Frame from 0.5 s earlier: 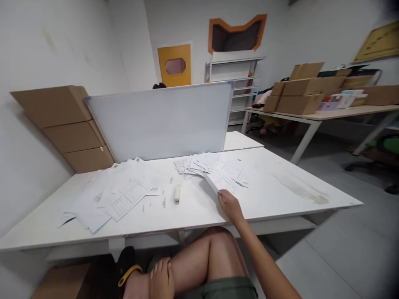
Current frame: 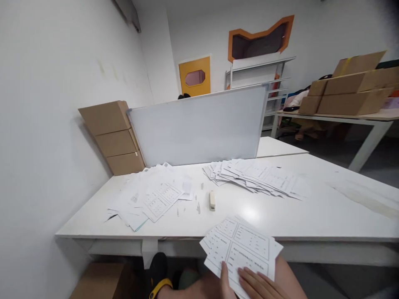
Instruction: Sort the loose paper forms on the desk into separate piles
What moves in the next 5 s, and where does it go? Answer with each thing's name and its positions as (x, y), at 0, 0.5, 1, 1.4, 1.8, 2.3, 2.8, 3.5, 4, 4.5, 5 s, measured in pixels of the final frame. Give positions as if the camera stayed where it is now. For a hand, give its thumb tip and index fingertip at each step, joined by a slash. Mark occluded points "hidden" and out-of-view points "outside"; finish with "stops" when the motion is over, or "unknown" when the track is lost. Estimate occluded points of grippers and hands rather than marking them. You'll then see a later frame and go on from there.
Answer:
printed paper forms: (240, 252) (220, 238) (216, 243) (210, 234) (212, 204) (214, 204) (255, 245) (242, 230) (236, 230) (243, 228) (246, 233)
left hand: (223, 263)/(235, 256) (206, 260)/(218, 250) (198, 249)/(200, 243) (194, 238)/(199, 235) (182, 202)/(182, 202) (194, 207)/(194, 205) (196, 204)/(197, 205) (212, 205)/(217, 198) (208, 206)/(213, 198) (210, 209)/(217, 199) (209, 210)/(219, 204)

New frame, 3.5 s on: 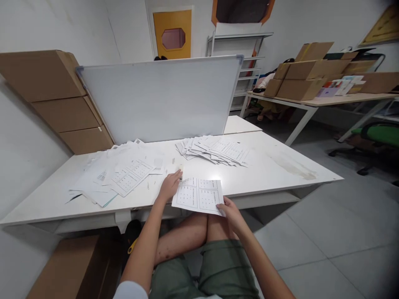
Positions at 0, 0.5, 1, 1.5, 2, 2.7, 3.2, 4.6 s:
printed paper forms: (199, 195) (194, 196) (201, 194) (203, 197) (203, 197) (203, 195) (202, 196) (143, 172)
left hand: (178, 179)/(183, 172) (175, 180)/(180, 172) (177, 182)/(183, 173) (175, 183)/(185, 177) (176, 183)/(185, 176) (175, 183)/(183, 176) (177, 184)/(184, 183) (178, 185)/(175, 178)
right hand: (217, 204)/(214, 198) (215, 202)/(211, 193) (219, 201)/(218, 191) (223, 201)/(224, 191) (224, 201)/(229, 193) (224, 201)/(228, 192) (222, 201)/(229, 192) (142, 175)/(146, 162)

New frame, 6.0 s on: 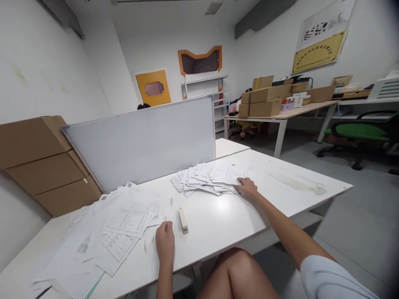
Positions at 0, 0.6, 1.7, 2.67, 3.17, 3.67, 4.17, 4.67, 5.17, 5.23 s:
printed paper forms: (228, 174) (227, 172) (228, 169) (210, 263) (208, 260) (220, 237) (224, 220) (227, 205) (226, 211) (226, 211)
left hand: (169, 223)/(172, 224) (166, 223)/(170, 222) (167, 222)/(171, 222) (233, 294)/(228, 278) (229, 280)/(236, 284) unknown
right hand: (233, 184)/(236, 179) (237, 180)/(238, 176) (240, 179)/(238, 182) (246, 296)/(236, 284) (242, 250)/(245, 239) (246, 236)/(247, 220) (244, 209)/(246, 204) (249, 210)/(255, 199) (246, 208)/(252, 197) (245, 208)/(250, 199)

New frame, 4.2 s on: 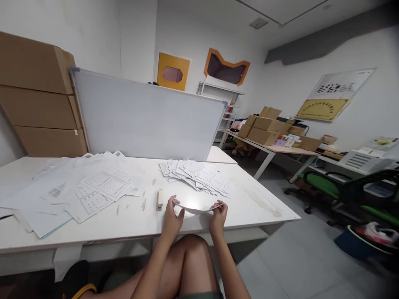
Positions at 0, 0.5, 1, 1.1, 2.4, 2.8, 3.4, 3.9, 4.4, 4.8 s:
printed paper forms: (196, 208) (203, 197) (201, 202) (200, 202) (178, 243) (177, 238) (180, 233) (183, 235) (180, 231) (180, 233)
left hand: (181, 209)/(176, 197) (179, 213)/(179, 200) (179, 209)/(177, 198) (179, 209)/(177, 198) (154, 241)/(150, 235) (157, 242)/(147, 227) (154, 246)/(151, 232) (160, 262)/(164, 242) (162, 256)/(162, 239) (161, 257)/(162, 239)
right hand: (215, 207)/(218, 203) (219, 208)/(227, 202) (217, 206)/(225, 200) (217, 206)/(223, 200) unknown

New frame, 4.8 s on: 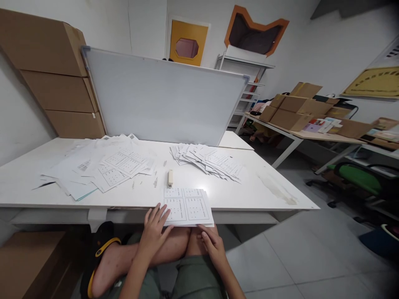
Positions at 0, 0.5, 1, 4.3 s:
printed paper forms: (186, 207) (187, 208) (181, 207) (115, 156)
left hand: (169, 224)/(171, 210) (160, 224)/(174, 211) (153, 222)/(168, 207) (170, 187)/(169, 176)
right hand: (203, 232)/(197, 225) (217, 225)/(210, 228) (204, 208)/(203, 208) (145, 159)/(143, 153)

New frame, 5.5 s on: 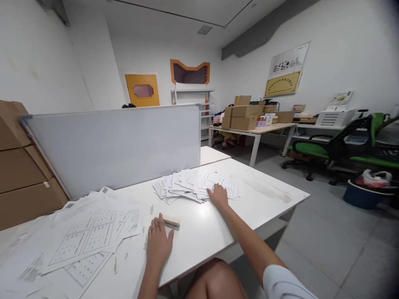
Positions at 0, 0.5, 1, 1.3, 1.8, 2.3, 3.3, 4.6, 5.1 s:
printed paper forms: (221, 184) (215, 185) (216, 189) (211, 241) (229, 259) (217, 262) (188, 268) (191, 217) (96, 244)
cream stapler: (171, 221) (171, 221) (161, 225) (166, 222) (171, 223) (169, 227) (165, 229) (171, 235) (170, 232)
left hand: (168, 231)/(160, 216) (168, 231)/(161, 217) (178, 239)/(182, 224) (174, 233)/(178, 226) (185, 247)/(187, 245) (185, 242)/(183, 248) (159, 230)/(162, 224) (173, 238)/(169, 219) (169, 243)/(167, 221)
right hand: (209, 189)/(215, 184) (213, 189)/(215, 190) (225, 201)/(217, 195) (226, 255)/(212, 239) (246, 236)/(244, 234) unknown

